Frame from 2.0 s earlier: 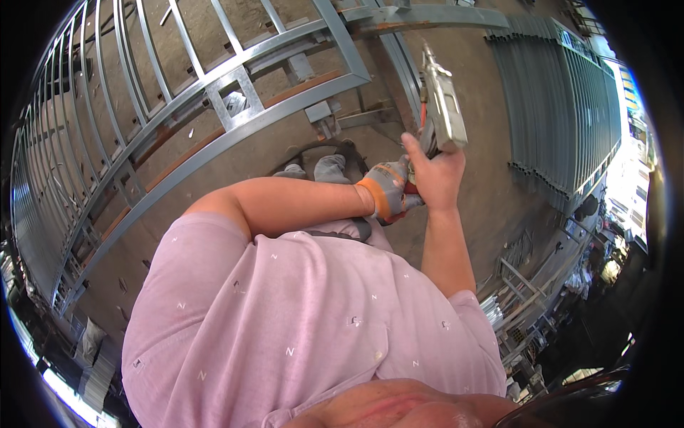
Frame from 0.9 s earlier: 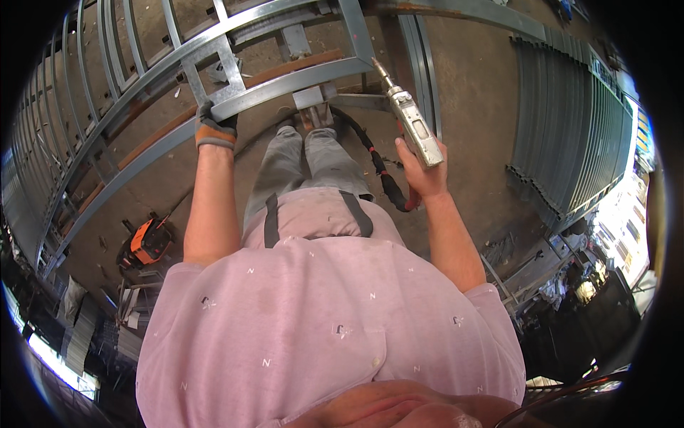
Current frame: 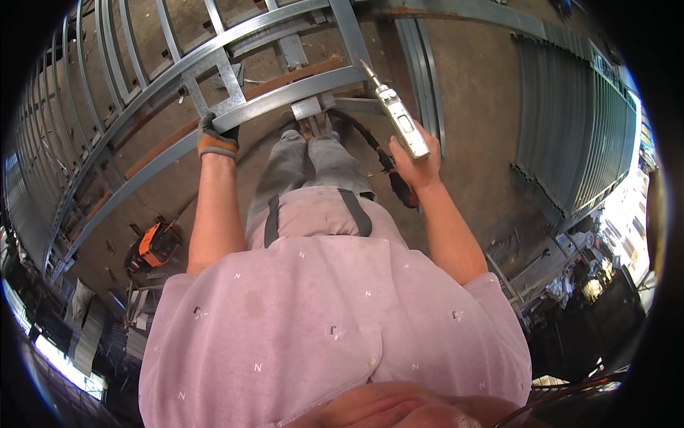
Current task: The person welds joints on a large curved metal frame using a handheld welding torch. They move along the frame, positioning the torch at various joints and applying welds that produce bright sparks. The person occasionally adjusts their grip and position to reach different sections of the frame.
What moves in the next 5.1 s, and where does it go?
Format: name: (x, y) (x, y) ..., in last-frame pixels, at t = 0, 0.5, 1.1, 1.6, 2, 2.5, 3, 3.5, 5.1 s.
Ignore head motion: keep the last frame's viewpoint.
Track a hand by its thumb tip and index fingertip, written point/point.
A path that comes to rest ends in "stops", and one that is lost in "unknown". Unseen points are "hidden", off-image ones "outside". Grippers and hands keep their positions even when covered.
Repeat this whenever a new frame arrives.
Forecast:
silver handheld welding torch: (401, 120) (397, 119) (395, 120) (390, 127) (435, 139) (458, 132) (442, 124) (436, 121) (429, 120)
large steel railing frame: (123, 96) (123, 96) (123, 96) (123, 96) (123, 96) (92, 85) (69, 75) (74, 68) (132, 49)
left hand: (208, 111)/(211, 108) (205, 111)/(209, 107) (205, 108)/(209, 102) (206, 106)/(211, 102) (203, 111)/(211, 107) (338, 78)/(319, 51) (350, 68)/(325, 46) (351, 69)/(316, 49) (347, 68)/(320, 60)
right hand: (393, 137)/(398, 129) (391, 138)/(396, 127) (389, 139)/(394, 123) (384, 145)/(390, 130) (418, 152)/(422, 144) (440, 138)/(442, 131) (426, 126)/(427, 123) (420, 123)/(422, 123) (419, 127)/(420, 134)

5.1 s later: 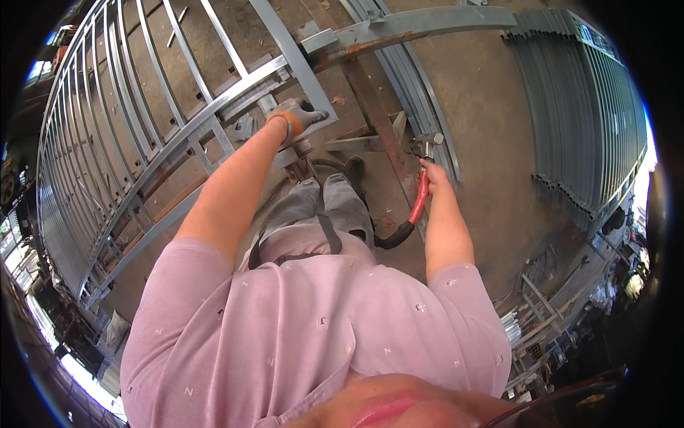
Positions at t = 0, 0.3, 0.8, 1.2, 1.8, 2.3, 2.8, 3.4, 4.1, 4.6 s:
silver handheld welding torch: (426, 148) (442, 150) (422, 203) (394, 211) (367, 182) (360, 169) (358, 170) stops
large steel railing frame: (144, 123) (143, 127) (149, 144) stops
left hand: (326, 115)/(306, 110) (332, 114)/(312, 105) (338, 198)/(339, 175) (362, 235)/(369, 210) (253, 184)/(245, 165) (253, 196)/(246, 173) stops
right hand: (418, 157)/(420, 164) (427, 165)/(431, 165) (400, 222)/(410, 212) (383, 223)/(388, 208) (369, 204)/(371, 187) (364, 190)/(365, 173) (361, 191)/(364, 176) (358, 193)/(364, 176) (358, 186)/(364, 180) (359, 186)/(367, 179)

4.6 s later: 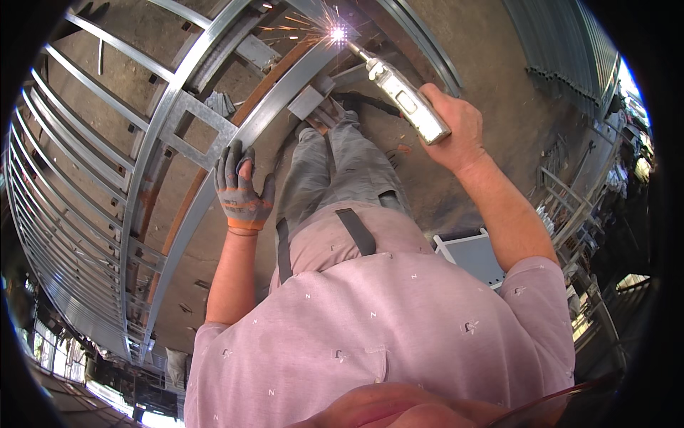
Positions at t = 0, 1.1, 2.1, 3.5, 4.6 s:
silver handheld welding torch: (406, 98) (412, 99) (419, 101) (476, 128) (404, 140)
left hand: (269, 175)/(252, 148) (267, 175)/(251, 150) (267, 174)/(250, 150) (264, 178)/(249, 152) (379, 178)/(380, 149)
right hand: (411, 111)/(419, 101) (419, 114)/(427, 104) (425, 116)/(435, 105) (467, 148)/(469, 126) (399, 146)/(406, 135)

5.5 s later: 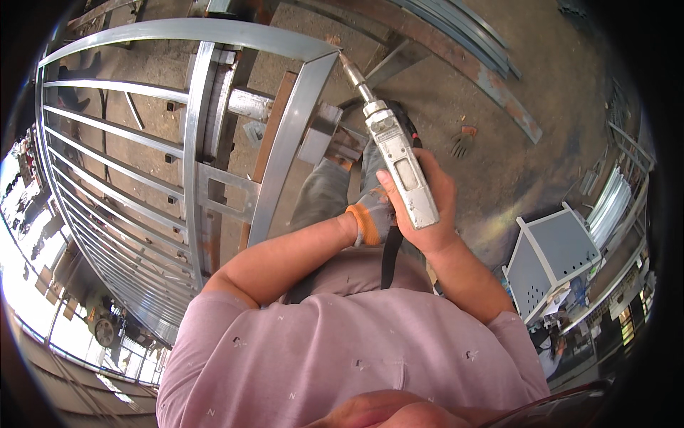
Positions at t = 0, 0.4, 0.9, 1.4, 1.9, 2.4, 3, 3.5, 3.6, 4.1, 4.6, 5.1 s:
silver handheld welding torch: (398, 160) (396, 157) (396, 157) (394, 159) (394, 161) (396, 163) (398, 166) (396, 166) (396, 166) (396, 165) (396, 166) (430, 178)
right hand: (380, 183)/(398, 161) (378, 185)/(396, 160) (382, 173)/(400, 162) (387, 169)/(402, 165) (389, 169)/(405, 166) (390, 169)/(405, 165) (391, 173)/(407, 167) (390, 170)/(408, 166) (390, 170)/(407, 167) (390, 169)/(408, 166) (389, 170)/(407, 167) (418, 187)/(431, 177)

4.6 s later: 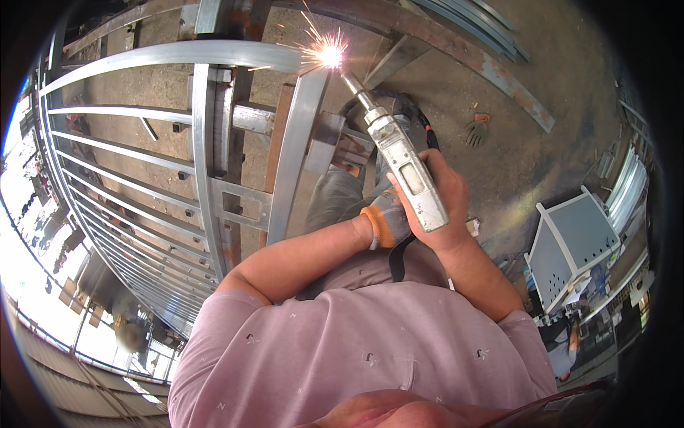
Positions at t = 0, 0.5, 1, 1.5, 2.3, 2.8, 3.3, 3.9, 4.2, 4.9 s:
silver handheld welding torch: (405, 167) (438, 179) (513, 218) (488, 216) (456, 220) (484, 211) (460, 92) (561, 57) (349, 84) (279, 114)
left hand: (423, 218)/(438, 212) (421, 232)/(421, 203) (442, 232)/(397, 99) (443, 245)/(379, 104) (285, 188)/(157, 123) (339, 220)/(316, 156) (474, 184)/(474, 160) (442, 227)/(432, 148) (230, 156)/(201, 151) (230, 148)/(211, 142)
right hand: (395, 174)/(412, 170) (424, 190)/(436, 180) (474, 226)/(490, 215) (436, 232)/(458, 225) (407, 239)/(425, 231) (430, 230)/(451, 214) (424, 243)/(447, 207) (490, 290)/(436, 93) (389, 160)/(363, 117) (311, 151)/(294, 116)

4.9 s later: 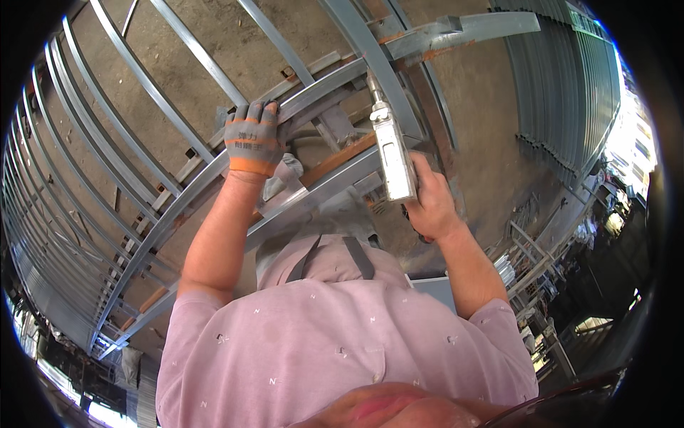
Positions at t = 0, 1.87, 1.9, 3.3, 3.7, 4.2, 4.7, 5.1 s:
silver handheld welding torch: (391, 150) (368, 136) (368, 136) (367, 142) (368, 145) (368, 148) (393, 177) (443, 203)
right hand: (401, 186)/(401, 159) (378, 174)/(391, 147) (377, 174)/(391, 147) (376, 179)/(391, 155) (376, 181)/(392, 159) (376, 184)/(390, 159) (390, 215)/(403, 180) (434, 220)/(450, 200)

